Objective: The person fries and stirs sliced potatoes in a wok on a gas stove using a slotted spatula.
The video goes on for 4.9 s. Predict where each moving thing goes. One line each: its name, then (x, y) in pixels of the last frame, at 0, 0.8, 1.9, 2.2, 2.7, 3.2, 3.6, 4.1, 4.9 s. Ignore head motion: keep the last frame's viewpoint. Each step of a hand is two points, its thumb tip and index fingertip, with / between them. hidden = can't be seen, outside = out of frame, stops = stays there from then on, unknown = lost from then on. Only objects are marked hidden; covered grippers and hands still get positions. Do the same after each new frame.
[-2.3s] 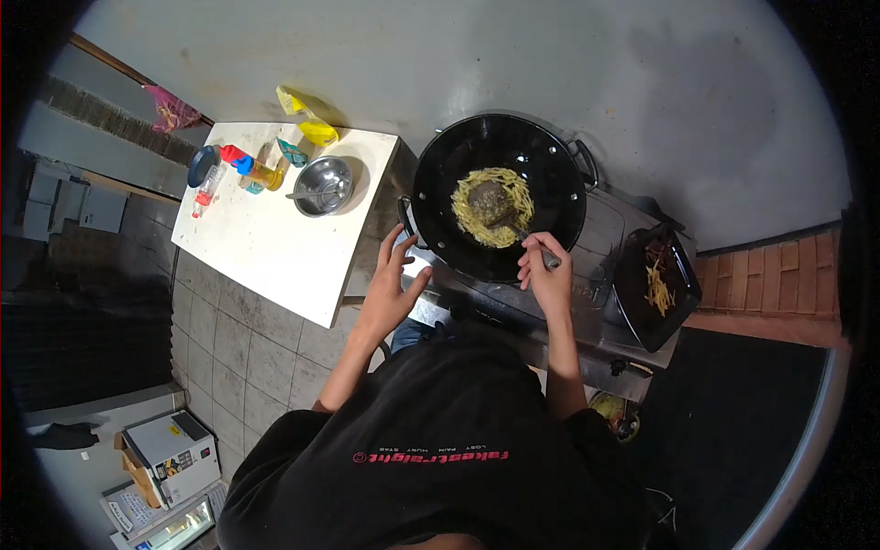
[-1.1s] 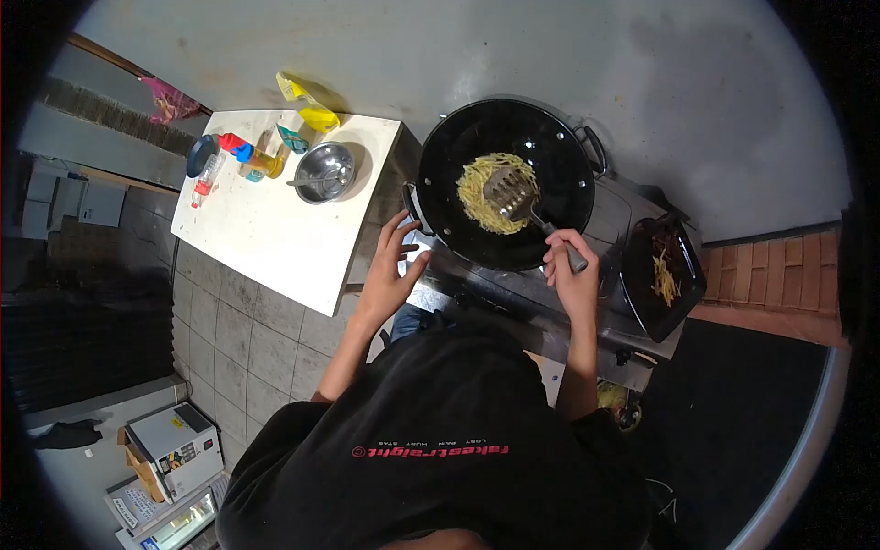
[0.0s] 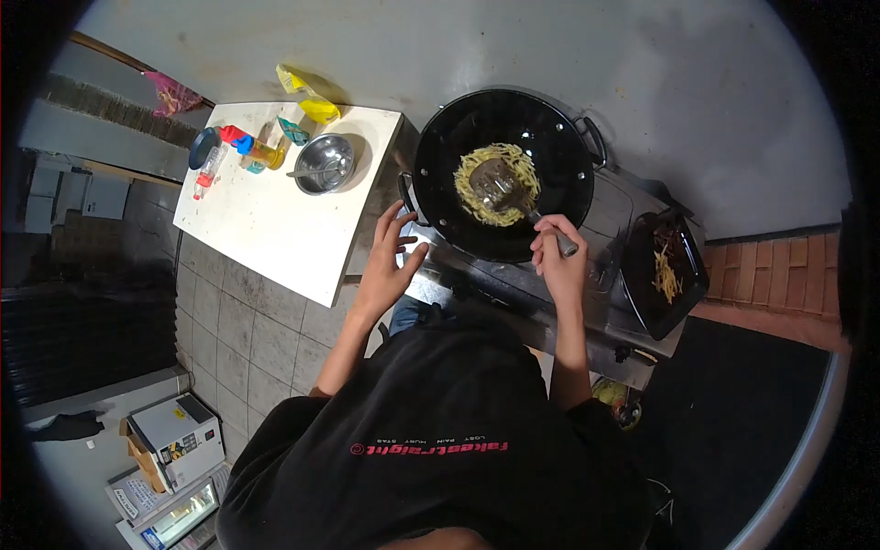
left hand: (426, 245)/(416, 215) (433, 250)/(420, 216) (353, 227)/(343, 260) (354, 236)/(344, 267) (363, 244)/(351, 277) (370, 246)/(355, 280) (373, 246)/(356, 279) unknown
right hand: (546, 226)/(537, 228) (537, 222)/(530, 225) (574, 219)/(562, 222) (553, 214)/(544, 219) (541, 214)/(533, 220) (537, 215)/(528, 221) stops

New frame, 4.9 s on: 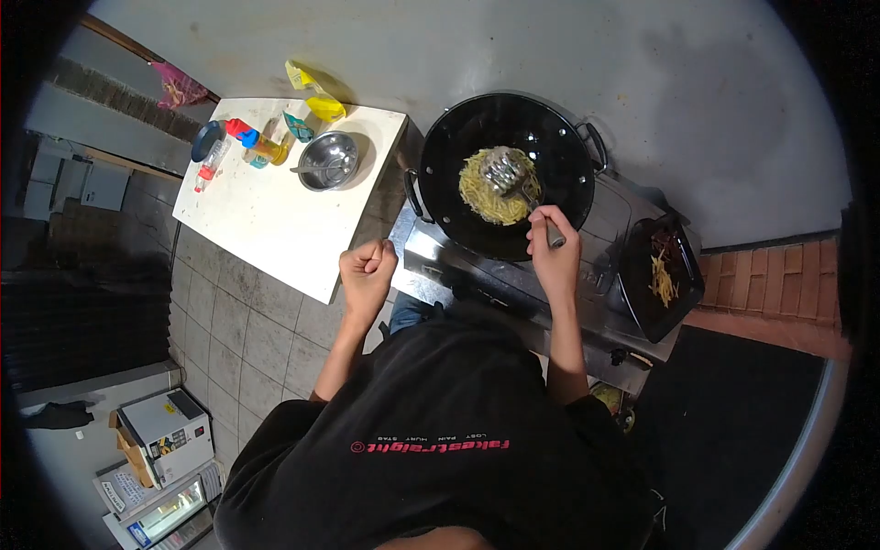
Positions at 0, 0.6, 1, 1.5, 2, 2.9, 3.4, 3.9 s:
slotted metal spatula: (524, 195) (515, 200) (516, 202) (503, 197) (503, 200) (520, 199) (528, 195) (530, 206)
left hand: (390, 242)/(369, 271) (396, 243)/(372, 271) (401, 248)/(376, 273) (402, 251)/(376, 274) stops
right hand: (536, 215)/(534, 220) (533, 215)/(525, 221) (533, 215)/(526, 220) (516, 226)/(516, 227) (511, 238)/(512, 235) (533, 218)/(526, 224) (535, 222)/(534, 224) (549, 217)/(541, 221)

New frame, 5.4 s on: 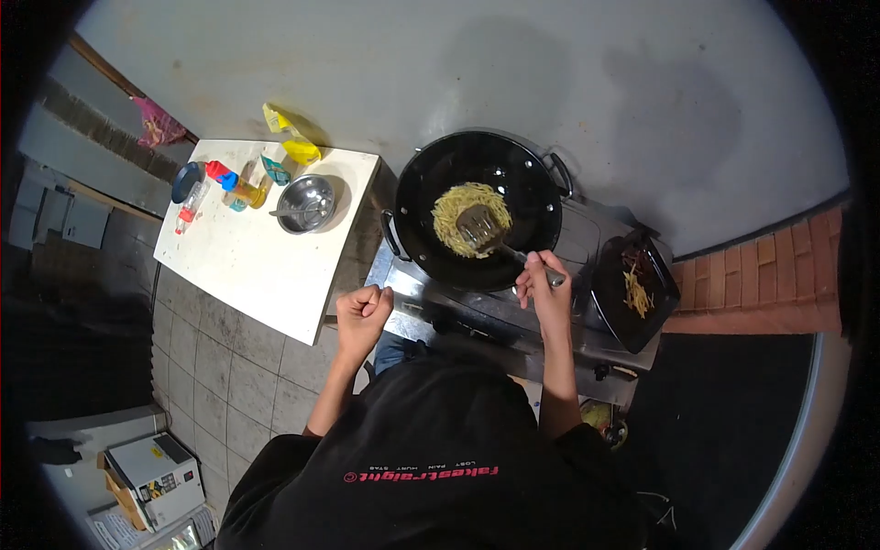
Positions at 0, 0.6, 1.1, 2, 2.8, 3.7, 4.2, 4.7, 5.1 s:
slotted metal spatula: (505, 247) (518, 188) (508, 169) (522, 174) (471, 223) (442, 234) (453, 229) (465, 217) (458, 257)
pile of sliced potato strips: (472, 220) (467, 218) (467, 218) (465, 222) (453, 223) (464, 222) (466, 221) stops
right hand: (531, 254)/(525, 264) (533, 178)/(538, 184) (516, 158)/(516, 154) (527, 154)/(535, 158) (479, 259)/(478, 251) (449, 274)/(447, 265) (453, 267)/(454, 256) (461, 249)/(461, 239) (461, 288)/(460, 278)

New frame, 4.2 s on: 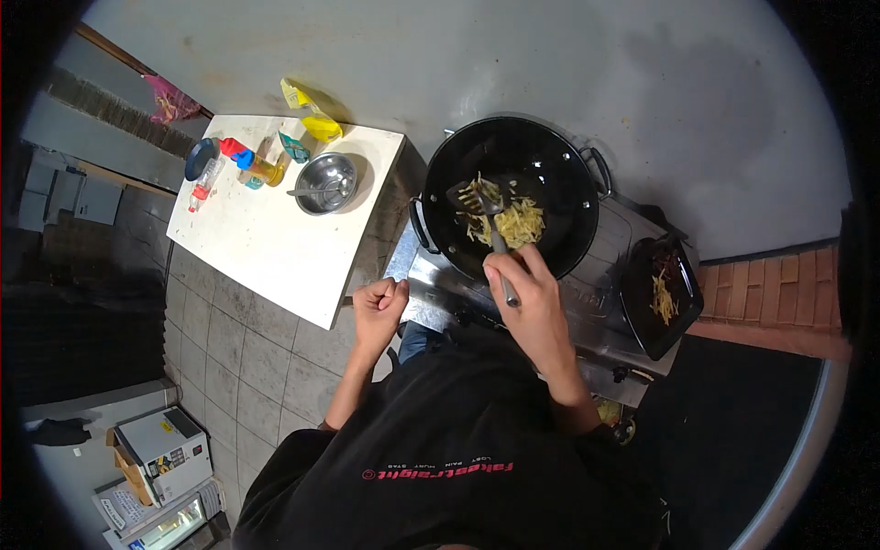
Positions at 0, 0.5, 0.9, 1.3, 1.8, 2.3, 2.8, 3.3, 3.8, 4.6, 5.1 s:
slotted metal spatula: (494, 231) (505, 217) (496, 262) (542, 226) (552, 255) (549, 248) (574, 210) (541, 211) (553, 204) (552, 226) (552, 242)
left hand: (406, 282)/(382, 310) (406, 287)/(381, 313) (406, 286)/(381, 313) (400, 285)/(378, 312) (404, 286)/(380, 312) (401, 284)/(379, 312) stops
right hand: (491, 273)/(493, 262) (499, 251)/(500, 241) (497, 295)/(497, 284) (549, 247)/(550, 241) (566, 298)/(563, 279) (556, 281)/(553, 266) (576, 183)/(587, 188) (544, 190)/(550, 190) (563, 206)/(568, 202) (591, 205)/(586, 219) (590, 210)/(595, 239)

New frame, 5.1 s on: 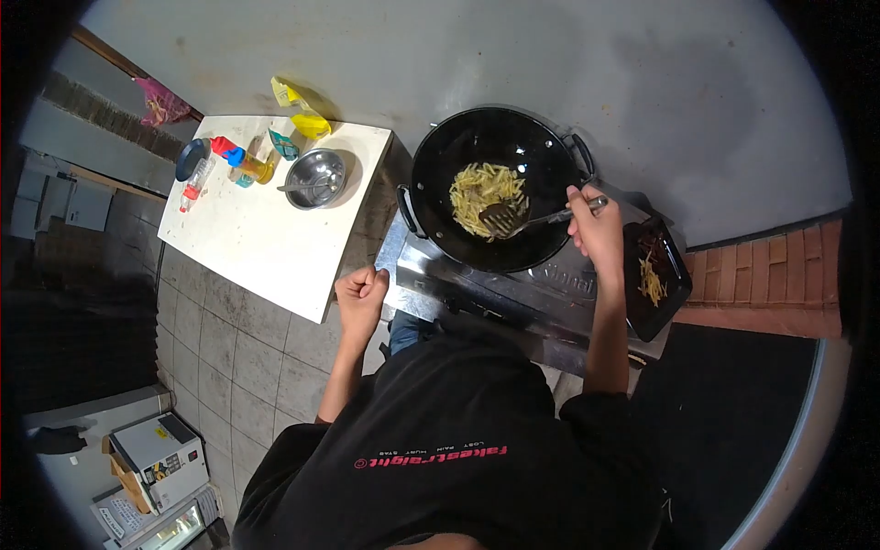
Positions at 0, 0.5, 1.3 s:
slotted metal spatula: (536, 220) (549, 187) (515, 206)
right hand: (572, 189)/(578, 216) (571, 196)/(571, 197) (529, 228)/(529, 221)

